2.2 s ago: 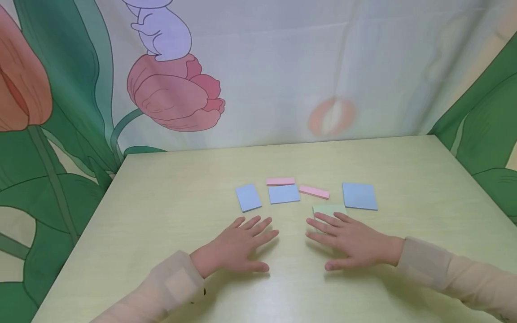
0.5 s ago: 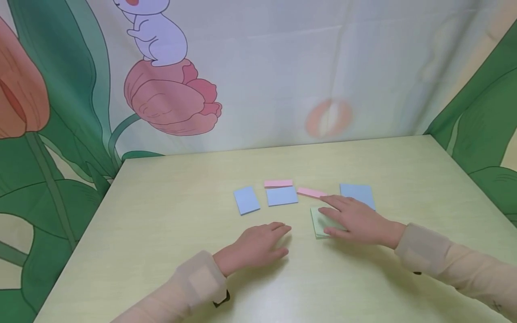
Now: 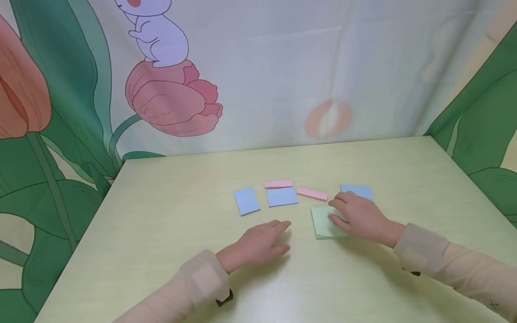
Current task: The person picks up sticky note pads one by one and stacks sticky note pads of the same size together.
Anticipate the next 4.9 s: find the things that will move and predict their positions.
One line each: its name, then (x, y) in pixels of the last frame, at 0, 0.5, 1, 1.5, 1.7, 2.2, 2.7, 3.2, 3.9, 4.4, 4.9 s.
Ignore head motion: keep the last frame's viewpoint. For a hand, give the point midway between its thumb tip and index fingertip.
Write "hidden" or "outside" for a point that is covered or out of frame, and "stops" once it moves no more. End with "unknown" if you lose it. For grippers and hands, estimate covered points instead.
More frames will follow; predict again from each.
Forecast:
green square sticky note pad: (330, 223) (330, 223) (330, 223) (330, 223) (330, 223) (330, 223) (330, 223) (331, 223) (329, 225) (326, 228) (322, 233)
left hand: (280, 226) (282, 221) (285, 222) (289, 219) (290, 220) (293, 214) (298, 212) (301, 212) (299, 213) (296, 216) (293, 220)
right hand: (316, 207) (324, 210) (330, 211) (332, 210) (331, 209) (329, 209) (329, 210) (329, 210) (328, 212) (324, 215) (320, 218)

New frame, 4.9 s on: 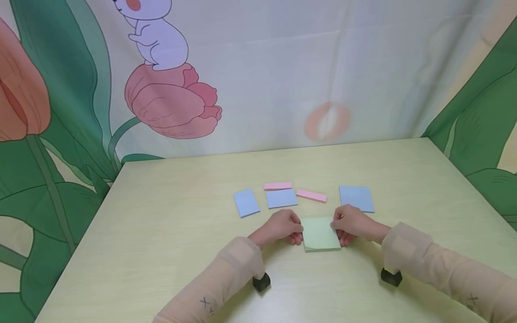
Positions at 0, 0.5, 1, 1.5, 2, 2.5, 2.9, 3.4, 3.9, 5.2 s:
green square sticky note pad: (321, 234) (316, 237) (312, 240) (309, 240) (305, 242) stops
left hand: (292, 221) (288, 224) (285, 226) (281, 228) (278, 229) (277, 230) (277, 230) (275, 226) (276, 222) (284, 210)
right hand: (320, 220) (317, 222) (313, 225) (310, 225) (307, 227) (305, 228) (305, 228) (310, 222) (314, 220) (315, 212)

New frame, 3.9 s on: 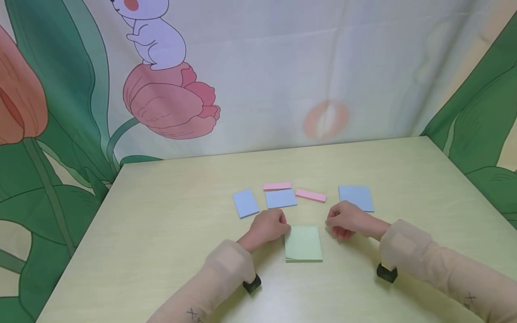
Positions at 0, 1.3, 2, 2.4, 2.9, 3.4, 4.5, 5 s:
left hand: (276, 221) (285, 209) (299, 204) (301, 204) (308, 203) (315, 201) (325, 197) (326, 196)
right hand: (314, 218) (316, 210) (326, 196) (334, 191) (340, 184) (346, 182) stops

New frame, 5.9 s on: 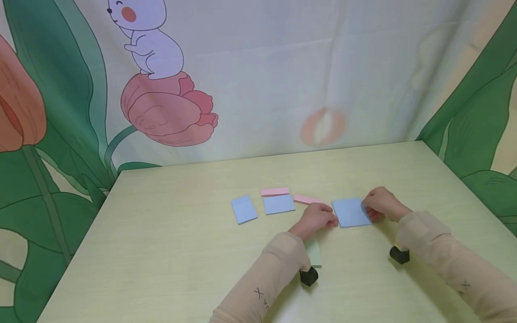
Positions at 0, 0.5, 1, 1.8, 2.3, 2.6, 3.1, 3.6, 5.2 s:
large blue square sticky note pad: (351, 213) (352, 218) (351, 222) (350, 224) (351, 229) stops
left hand: (321, 209) (320, 213) (319, 216) (315, 206) (316, 211) (315, 209) (303, 209) (289, 220) (280, 238)
right hand: (346, 201) (346, 205) (345, 208) (341, 204) (339, 207) (336, 207) (328, 209) (323, 214) (323, 213)

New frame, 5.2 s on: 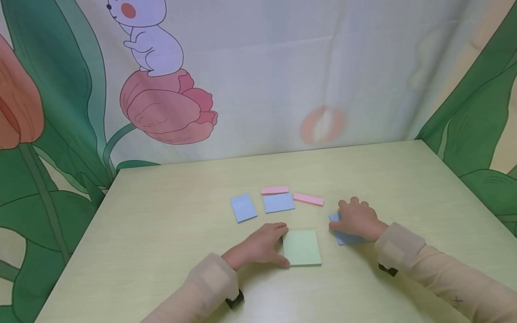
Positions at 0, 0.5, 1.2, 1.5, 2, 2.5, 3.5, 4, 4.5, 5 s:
large blue square sticky note pad: (349, 228) (351, 228) (349, 234) (349, 234) (348, 235) (350, 235) (334, 240) (321, 242) (314, 246) (310, 247)
right hand: (323, 211) (325, 213) (318, 217) (319, 220) (319, 218) (322, 218) (307, 220) (295, 222) (289, 225) (288, 228)

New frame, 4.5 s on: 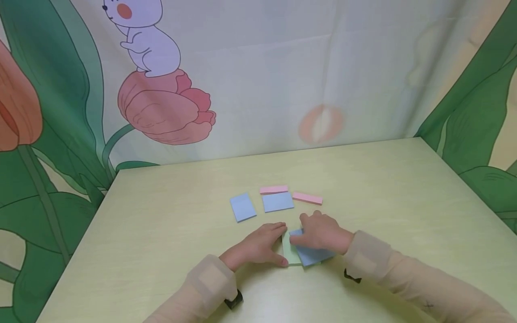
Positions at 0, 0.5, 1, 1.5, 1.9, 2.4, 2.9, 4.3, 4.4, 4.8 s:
large blue square sticky note pad: (313, 245) (309, 246) (307, 246) (306, 246) (306, 247) (306, 247) (303, 245) stops
right hand: (288, 224) (287, 227) (285, 227) (287, 224) (303, 223) (310, 234) (308, 236) (305, 225) stops

